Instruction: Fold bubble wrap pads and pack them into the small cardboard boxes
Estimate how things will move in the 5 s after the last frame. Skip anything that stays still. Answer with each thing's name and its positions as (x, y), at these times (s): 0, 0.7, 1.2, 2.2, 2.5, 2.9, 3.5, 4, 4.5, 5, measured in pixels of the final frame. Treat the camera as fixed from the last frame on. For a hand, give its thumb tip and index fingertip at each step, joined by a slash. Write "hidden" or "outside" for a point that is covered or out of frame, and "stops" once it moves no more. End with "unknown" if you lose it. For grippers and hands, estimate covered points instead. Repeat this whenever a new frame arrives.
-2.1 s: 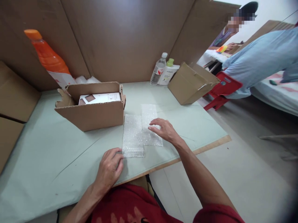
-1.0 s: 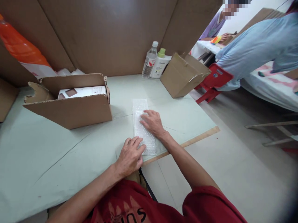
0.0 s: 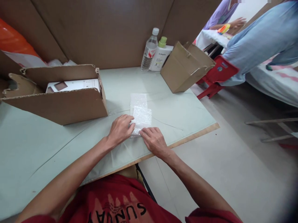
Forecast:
clear bubble wrap sheet: (142, 121) (137, 134) (134, 135) (132, 138) hidden hidden hidden hidden hidden hidden
clear bubble wrap sheet: (139, 101) (130, 113) (130, 114) (131, 128) (130, 126) (109, 150) (94, 149) (49, 63) (48, 87) (44, 90)
cardboard box with white carton: (61, 96) (61, 96) (61, 96) (61, 96) (61, 96) (61, 96) (61, 96) (65, 93) (61, 94) (66, 95)
left hand: (133, 125)/(134, 121) (126, 144)/(132, 138) (126, 148)/(131, 146) (123, 137)/(125, 130) (119, 138)/(116, 128) (115, 148)/(115, 140) (102, 160)/(107, 149) (23, 101)/(25, 95) (27, 103)/(29, 99) (34, 106)/(6, 87)
right hand: (144, 135)/(139, 133) (148, 130)/(147, 126) (141, 126)/(139, 121) (137, 142)/(135, 135) (132, 136)/(130, 131) (120, 145)/(121, 132) (105, 148)/(107, 142) (1, 40)/(35, 49) (29, 78)/(29, 73) (33, 89)/(35, 91)

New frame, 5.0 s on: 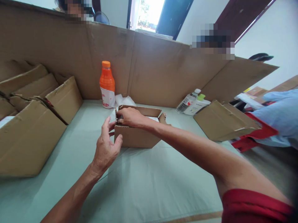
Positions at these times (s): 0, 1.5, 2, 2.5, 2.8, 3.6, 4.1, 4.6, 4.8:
clear bubble wrap sheet: (119, 120) (154, 138) hidden hidden hidden hidden hidden hidden hidden
cardboard box with white carton: (139, 129) (153, 149) (196, 151) (235, 152) stops
cardboard box with white carton: (28, 139) (28, 139) (28, 139) (28, 139) (28, 139) (36, 150) (83, 163) (124, 135) (124, 137)
left hand: (121, 134)/(110, 116) (152, 159)/(145, 150) (170, 183)/(173, 173) (170, 186)/(174, 180) (157, 201)/(163, 190) (10, 176)/(25, 157) (54, 192)/(40, 173) (107, 153)/(100, 142) (101, 156)/(92, 147)
right hand: (118, 119)/(116, 120) (185, 189)/(205, 159) unknown

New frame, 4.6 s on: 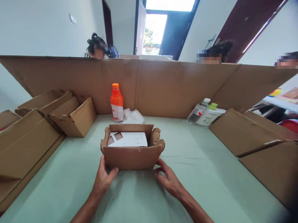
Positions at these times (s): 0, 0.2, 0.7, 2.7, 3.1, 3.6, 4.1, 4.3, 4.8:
cardboard box with white carton: (132, 148) (131, 150) (129, 154) (113, 146) (128, 135) stops
long bubble wrap sheet: (134, 118) (134, 118) (135, 120) (165, 173) (165, 173) (165, 173) (163, 171) (162, 178) (169, 199)
clear bubble wrap sheet: hidden hidden hidden (147, 116) (147, 116) (158, 115) (164, 129) stops
left hand: (115, 166)/(109, 154) (109, 169)/(102, 159) (109, 169)/(100, 161) unknown
right hand: (157, 172)/(150, 158) (158, 142)/(154, 142) (145, 115)/(145, 115) (142, 177)/(138, 154) (156, 140)/(150, 133) (161, 120)/(158, 122) (173, 183)/(169, 173) (171, 200)/(168, 193) (174, 139)/(170, 136)

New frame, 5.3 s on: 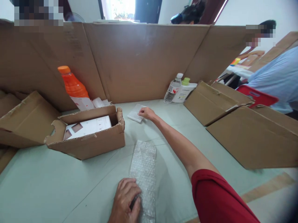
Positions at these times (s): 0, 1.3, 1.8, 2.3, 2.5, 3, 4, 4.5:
long bubble wrap sheet: (143, 178) outside (145, 162) (146, 159) (148, 160) (148, 143) (148, 147) (146, 152)
clear bubble wrap sheet: (137, 113) (143, 124) (143, 124) (143, 124) (143, 124) (143, 124) (145, 128) (145, 134)
left hand: (136, 196)/(143, 195) outside (140, 182)/(140, 167) (141, 173)/(140, 168) (143, 169)/(143, 165) (138, 139)/(138, 139) (137, 153)/(143, 151) (140, 159)/(143, 146)
right hand: (139, 115)/(139, 115) (143, 175)/(144, 172) (150, 136)/(148, 130) (149, 142)/(146, 138) (148, 143)/(145, 141) (155, 153)/(151, 147) (153, 157)/(148, 154) (153, 154)/(147, 151)

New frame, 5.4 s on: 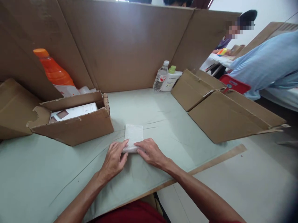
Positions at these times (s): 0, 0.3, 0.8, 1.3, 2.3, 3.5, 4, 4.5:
cardboard box with white carton: (74, 119) (74, 119) (74, 119) (74, 119) (70, 116) (122, 128) (138, 119) (183, 95)
clear bubble wrap sheet: (134, 136) (134, 143) (126, 152) (124, 161) (111, 103) (146, 128) (155, 121) hidden
left hand: (126, 152)/(129, 140) (127, 147)/(128, 138) (124, 156)/(124, 146) (121, 168)/(116, 146) (56, 126)/(34, 111) (101, 139)/(99, 129) (125, 126)/(118, 121) (172, 112)/(165, 102)
right hand: (137, 148)/(134, 145) (138, 155)/(135, 147) (132, 154)/(129, 149) (122, 166)/(119, 159) (100, 104)/(105, 105) (142, 150)/(145, 142) (154, 145)/(159, 121) (178, 112)/(196, 102)

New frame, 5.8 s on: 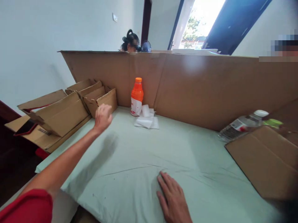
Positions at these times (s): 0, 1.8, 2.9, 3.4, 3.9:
cardboard box with red snack packets: (104, 102) (136, 144) hidden (137, 127) (139, 125)
clear bubble wrap sheet: (145, 123) (147, 120) (175, 144) (175, 144) (175, 152)
left hand: (112, 116)/(114, 109) (121, 151)/(117, 152) unknown
right hand: (163, 190)/(159, 176) (151, 118)/(154, 126) unknown

